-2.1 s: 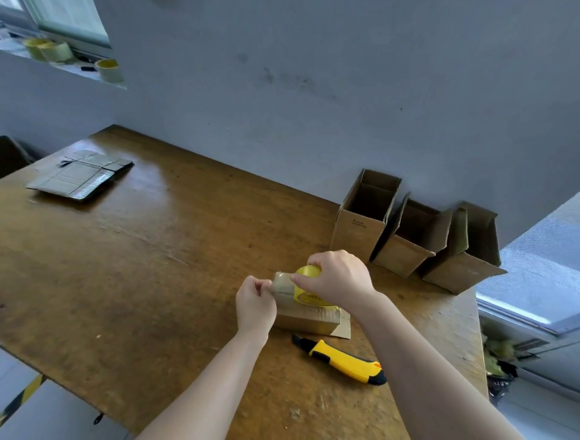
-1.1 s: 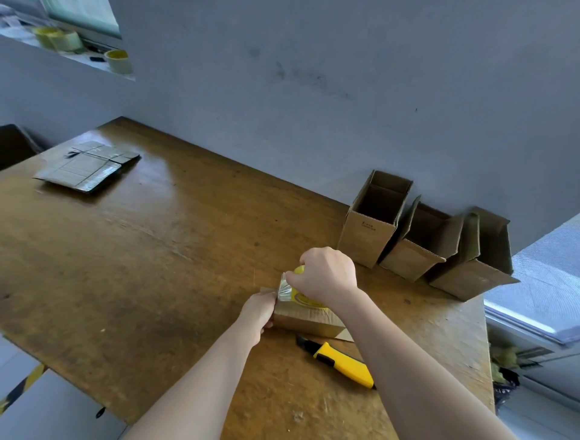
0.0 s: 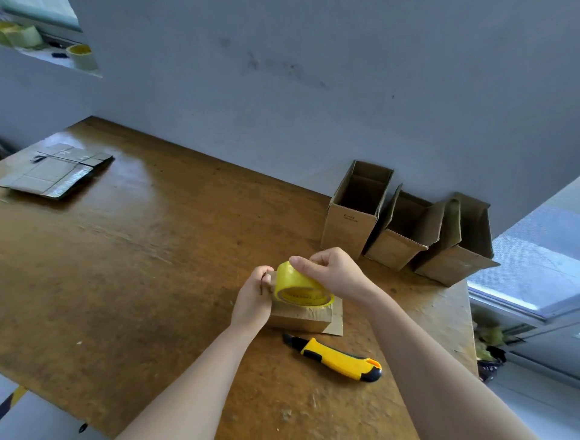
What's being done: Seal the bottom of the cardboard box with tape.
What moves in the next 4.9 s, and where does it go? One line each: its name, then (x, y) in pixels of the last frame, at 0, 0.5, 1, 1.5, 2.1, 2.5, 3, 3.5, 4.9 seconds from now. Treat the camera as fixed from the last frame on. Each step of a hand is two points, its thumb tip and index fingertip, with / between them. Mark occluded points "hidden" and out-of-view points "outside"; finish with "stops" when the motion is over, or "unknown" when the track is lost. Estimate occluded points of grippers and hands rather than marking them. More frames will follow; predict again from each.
small brown cardboard box: (299, 314) (305, 301) (306, 297) (315, 300) (253, 260) (251, 255) (252, 255) (249, 254) (249, 266)
yellow tape roll: (302, 285) (357, 307) (353, 313) (351, 318) (272, 307) (269, 323) (269, 323) (268, 317) (262, 323)
yellow and black utility knife: (335, 358) (335, 358) (335, 358) (335, 358) (335, 358) (335, 358) (335, 358) (335, 358) (290, 295)
left hand: (264, 275)/(274, 270) (265, 272)/(270, 267) (267, 274)/(269, 268) (293, 284)/(286, 265) (250, 262)/(246, 242) (251, 262)/(247, 239) (260, 275)/(249, 239) (255, 281)/(248, 234) (260, 295)/(254, 295)
right hand: (289, 256)/(308, 281) (329, 274)/(355, 294) (329, 279)/(347, 283) (328, 281)/(347, 287) (266, 293)/(265, 300) (257, 293)/(257, 305) (253, 293)/(260, 301) (254, 298)/(269, 294) (274, 289)/(279, 287)

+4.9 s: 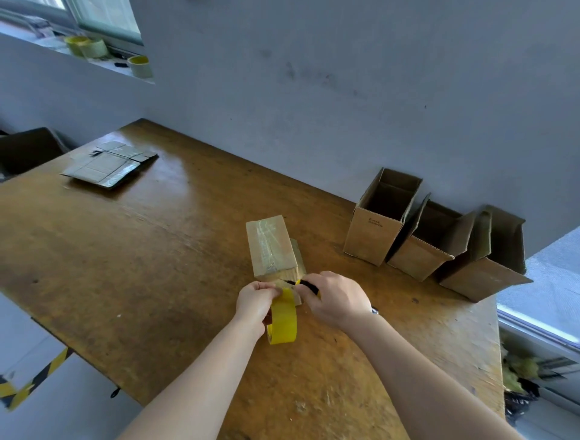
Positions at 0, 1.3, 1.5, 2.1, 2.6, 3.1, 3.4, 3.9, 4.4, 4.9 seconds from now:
small brown cardboard box: (273, 252) (273, 252) (273, 252) (281, 240) (281, 243) (280, 245) (281, 245) (288, 239) (287, 239) (286, 231)
yellow tape roll: (283, 317) (276, 323) (276, 323) (277, 325) (262, 329) (250, 321) (252, 321) (256, 329) stops
yellow and black utility knife: (313, 289) (328, 329) (320, 324) stops
left hand: (282, 289)/(277, 288) (284, 293)/(280, 290) (284, 293)/(280, 289) (292, 289)/(285, 286) (280, 299)/(280, 297) (282, 343)/(283, 316) (285, 352)/(287, 303) (280, 277)/(281, 238) (276, 278)/(277, 239) (285, 265)/(265, 236)
right hand: (297, 283)/(302, 282) (314, 329)/(320, 315) (302, 290)/(316, 277) (285, 285)/(290, 262) (283, 281)/(289, 259) (283, 281)/(286, 257) (283, 282)/(287, 258) (291, 281)/(292, 250) (295, 286)/(300, 248) (320, 258)/(329, 257)

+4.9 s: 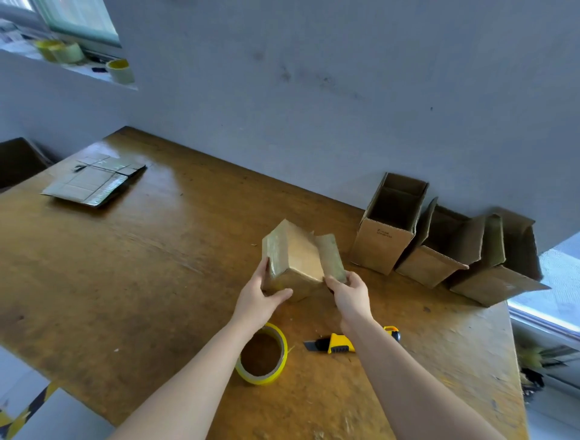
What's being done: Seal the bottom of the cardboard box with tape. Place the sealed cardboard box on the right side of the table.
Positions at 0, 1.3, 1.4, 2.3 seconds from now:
small brown cardboard box: (297, 259) (312, 223) (317, 213) (325, 200)
left hand: (293, 285)/(269, 253) (295, 227)/(290, 221) (302, 215)/(297, 207) (316, 207)/(315, 198)
right hand: (328, 274)/(336, 270) (330, 231)/(337, 224) (332, 220)/(339, 214) (332, 209)/(339, 206)

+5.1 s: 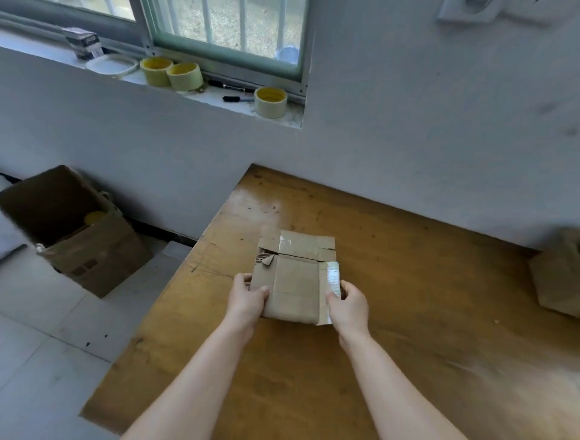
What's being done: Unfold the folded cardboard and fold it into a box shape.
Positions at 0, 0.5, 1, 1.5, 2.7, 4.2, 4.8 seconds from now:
foldable cardboard box with torn patch: (295, 277) (417, 345) outside outside outside outside outside
left hand: (265, 287)/(256, 276) (368, 358)/(356, 343) outside/(496, 436) outside outside outside outside
right hand: (331, 290)/(333, 280) (456, 363)/(467, 341) outside outside outside outside outside

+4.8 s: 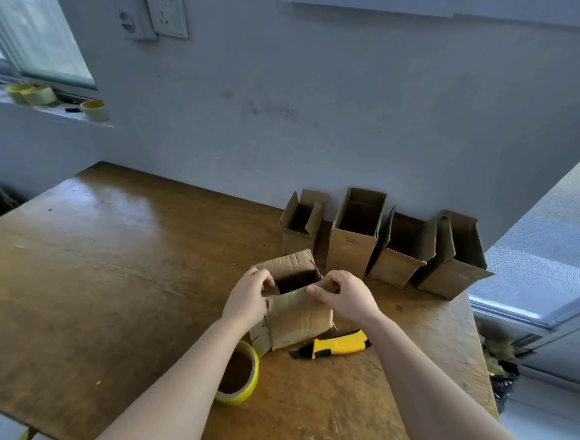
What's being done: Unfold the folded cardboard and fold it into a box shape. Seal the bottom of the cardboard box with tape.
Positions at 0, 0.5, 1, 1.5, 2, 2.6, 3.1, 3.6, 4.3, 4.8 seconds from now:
yellow tape roll: (236, 373) (236, 373) (236, 373) (236, 373) (219, 386) (264, 348) (276, 314) (287, 293) (279, 301) (284, 301)
foldable cardboard box with torn patch: (294, 304) (291, 311) (288, 322) (279, 316) (273, 322) (277, 304) (275, 332) stops
left hand: (267, 296)/(274, 286) (273, 280)/(269, 278) (283, 327)/(274, 297) (266, 327)/(259, 293) (231, 351)/(232, 331) (255, 321)/(262, 315) (260, 296)/(262, 301) (257, 297)/(270, 289) (261, 279)/(268, 282) (259, 279)/(262, 285)
right hand: (305, 286)/(320, 289) (309, 285)/(312, 287) (309, 298)/(310, 289) (291, 315)/(301, 290) (289, 324)/(292, 300) (288, 324)/(292, 300) (295, 283)/(291, 305) (280, 284)/(283, 284) (269, 298)/(276, 296) (271, 295)/(280, 298)

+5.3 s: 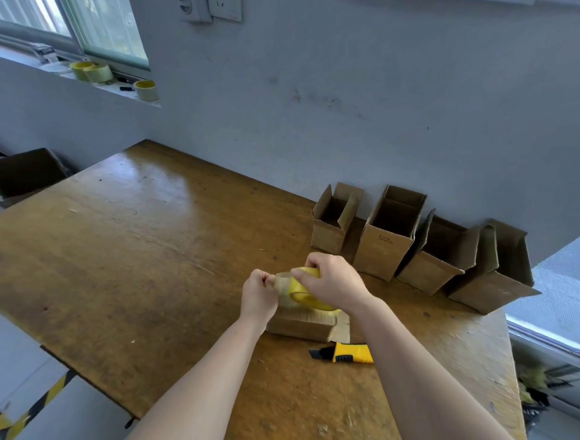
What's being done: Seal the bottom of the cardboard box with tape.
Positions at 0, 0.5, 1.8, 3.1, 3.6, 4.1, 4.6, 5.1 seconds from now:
yellow tape roll: (311, 289) (321, 291) (304, 284) (353, 296) (367, 314) (360, 321) (344, 323) (277, 325)
foldable cardboard box with torn patch: (304, 320) (304, 320) (298, 311) (311, 306) (315, 304) (314, 301) (306, 303) (256, 279)
left hand: (270, 276)/(274, 281) (262, 278)/(268, 283) (266, 283)/(270, 281) (277, 276)/(278, 279) (278, 276)/(278, 276) (301, 286)/(283, 280) (307, 298)/(298, 281) (258, 280)/(256, 261)
right hand: (291, 269)/(306, 276) (301, 270)/(312, 270) (284, 277)/(302, 278) (324, 268)/(341, 281) (336, 286)/(359, 302) (336, 291)/(351, 296) (322, 292)/(340, 295) (269, 314)/(270, 321)

